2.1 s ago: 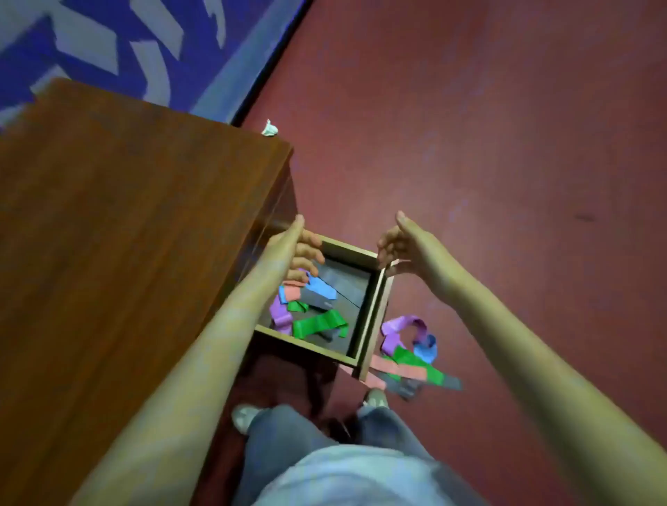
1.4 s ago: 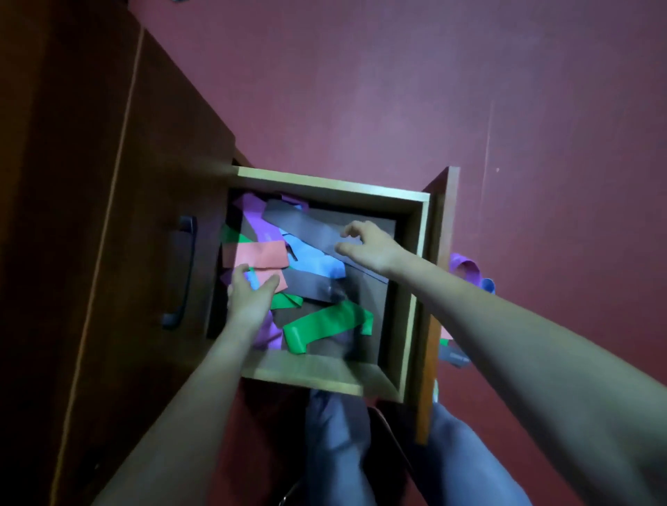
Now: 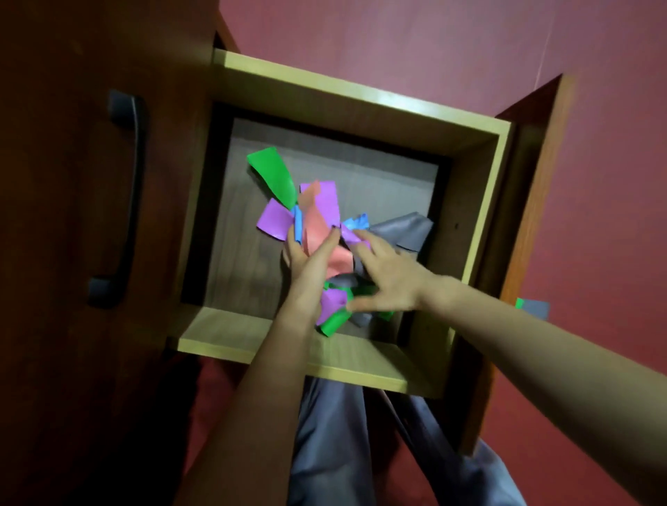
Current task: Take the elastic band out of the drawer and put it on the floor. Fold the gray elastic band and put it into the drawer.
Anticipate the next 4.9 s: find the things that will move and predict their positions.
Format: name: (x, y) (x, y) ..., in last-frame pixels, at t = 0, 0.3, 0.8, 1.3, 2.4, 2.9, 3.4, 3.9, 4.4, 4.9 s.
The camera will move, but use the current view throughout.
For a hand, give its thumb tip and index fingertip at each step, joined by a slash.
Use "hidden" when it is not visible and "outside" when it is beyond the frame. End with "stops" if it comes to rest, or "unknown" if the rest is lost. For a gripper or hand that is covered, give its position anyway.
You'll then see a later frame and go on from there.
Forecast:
bunch of colorful elastic bands: (331, 245) (336, 245) (328, 262) (617, 365) (533, 314) stops
gray elastic band: hidden hidden hidden hidden (584, 326) (537, 306) (537, 304) (544, 322) (496, 285) (535, 286)
gray elastic band: hidden hidden hidden hidden (507, 333) (507, 333) (507, 333) (507, 333) (507, 333) (485, 326)
right hand: (350, 303)/(349, 241) (362, 334)/(354, 260) (348, 286)/(336, 270) outside (590, 363)/(587, 351) (523, 309)/(525, 300) (527, 282)/(525, 297) (543, 315)/(557, 310) (506, 326)/(503, 320) (443, 325)/(442, 321)

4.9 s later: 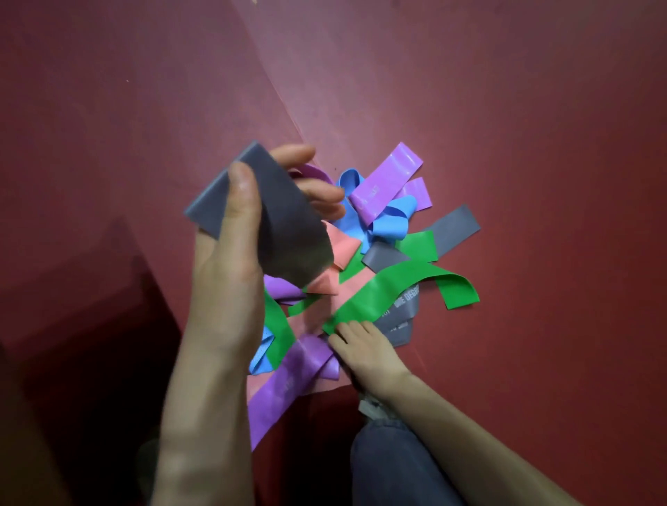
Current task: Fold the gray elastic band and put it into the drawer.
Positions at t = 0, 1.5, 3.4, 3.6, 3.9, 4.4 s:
gray elastic band: (271, 219) (322, 249) hidden (312, 240) (326, 259) (319, 260)
gray elastic band: (391, 313) (409, 250) hidden hidden hidden hidden
left hand: (243, 168)/(315, 167) (334, 211)/(368, 220) unknown
right hand: (344, 354)/(339, 348) (422, 241)/(410, 239) (359, 295)/(340, 283) (361, 316)/(350, 313) (404, 316)/(394, 304) (396, 340)/(404, 322)

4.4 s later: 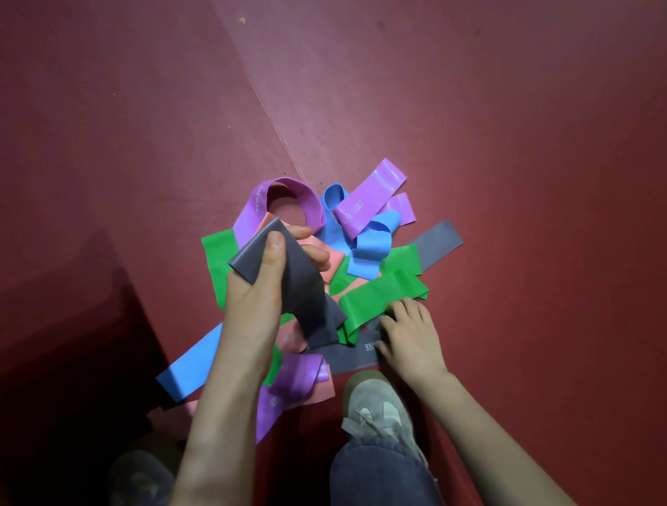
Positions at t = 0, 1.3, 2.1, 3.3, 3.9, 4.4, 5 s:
gray elastic band: (295, 276) (282, 267) (285, 254) (309, 274) hidden hidden (292, 250)
gray elastic band: (360, 349) (311, 257) (296, 284) (295, 251) hidden hidden hidden
left hand: (281, 224)/(309, 235) (306, 248)/(315, 240) (279, 230)/(326, 230) (319, 244)/(358, 249) unknown
right hand: (380, 354)/(388, 336) (334, 258)/(336, 268) (308, 264)/(312, 275) (299, 246)/(321, 240) (318, 316)/(313, 290) unknown

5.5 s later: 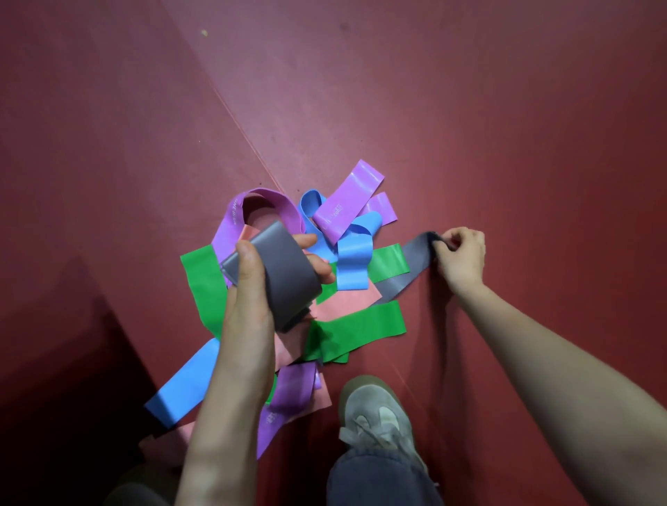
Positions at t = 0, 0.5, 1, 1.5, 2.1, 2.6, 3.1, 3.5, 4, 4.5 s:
gray elastic band: (281, 273) (291, 279) (282, 295) (285, 301) (286, 270) (280, 285) (277, 291) (253, 181) hidden hidden
gray elastic band: (415, 259) (358, 302) (283, 303) hidden hidden hidden hidden hidden hidden hidden
left hand: (245, 235)/(325, 247) (260, 244)/(322, 253) (236, 258)/(322, 262) (299, 270)/(332, 270) (303, 293)/(335, 234) (245, 223)/(299, 225) (212, 165)/(278, 179) unknown
right hand: (438, 238)/(441, 236) (348, 292)/(339, 284) (268, 285)/(265, 224) (268, 283)/(291, 157) unknown

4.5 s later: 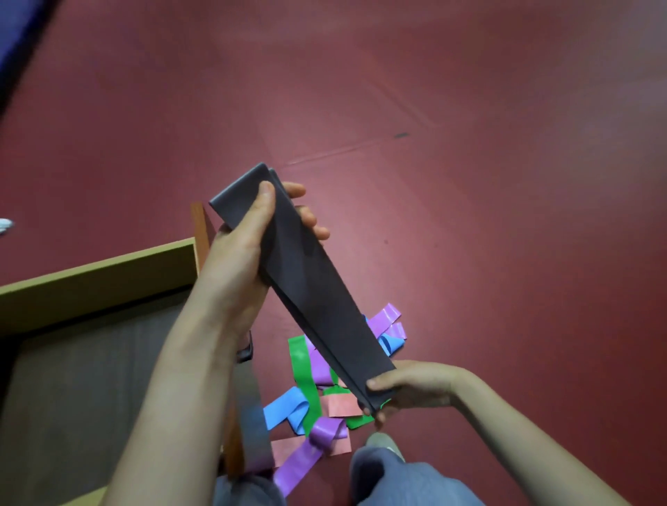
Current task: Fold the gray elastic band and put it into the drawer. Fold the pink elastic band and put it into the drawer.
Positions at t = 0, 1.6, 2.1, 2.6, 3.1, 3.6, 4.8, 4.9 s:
gray elastic band: (311, 287) (64, 474) (53, 486) (79, 485) (79, 482) outside hidden hidden
left hand: (272, 177)/(306, 193) outside unknown
right hand: (365, 392)/(354, 395) (167, 440)/(175, 413) (158, 452)/(162, 424) (163, 459)/(174, 413) (157, 444)/(165, 402) (162, 369)/(164, 358) (365, 357)/(367, 354) (359, 372)/(360, 373)

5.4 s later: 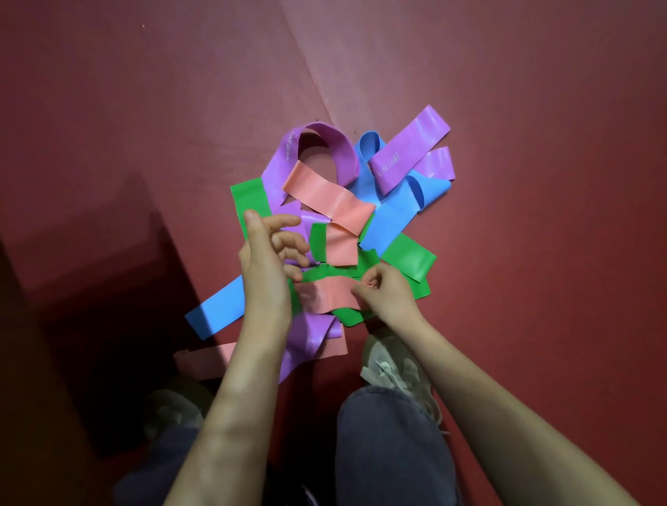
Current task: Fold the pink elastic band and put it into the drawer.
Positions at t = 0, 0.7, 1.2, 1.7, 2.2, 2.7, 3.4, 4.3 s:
pink elastic band: (331, 294) (384, 271) (393, 238) (363, 229) (314, 236) (295, 253) (299, 256) (319, 222)
pink elastic band: (328, 198) (328, 198) (328, 198) (328, 198) (328, 198) (295, 176) (306, 188) (315, 158)
left hand: (250, 208)/(302, 223) (378, 286)/(378, 250) (364, 243)/(352, 250) (368, 183)/(407, 176) (265, 145)/(323, 147) (284, 202)/(311, 212) (289, 212)/(318, 211) (306, 186)/(362, 182)
right hand: (354, 285)/(362, 286) (394, 225)/(389, 221) (409, 206)/(403, 197) (361, 247)/(385, 192) (382, 320)/(362, 305) (313, 184)/(303, 171) (306, 199)/(320, 186) (354, 210)/(341, 161)

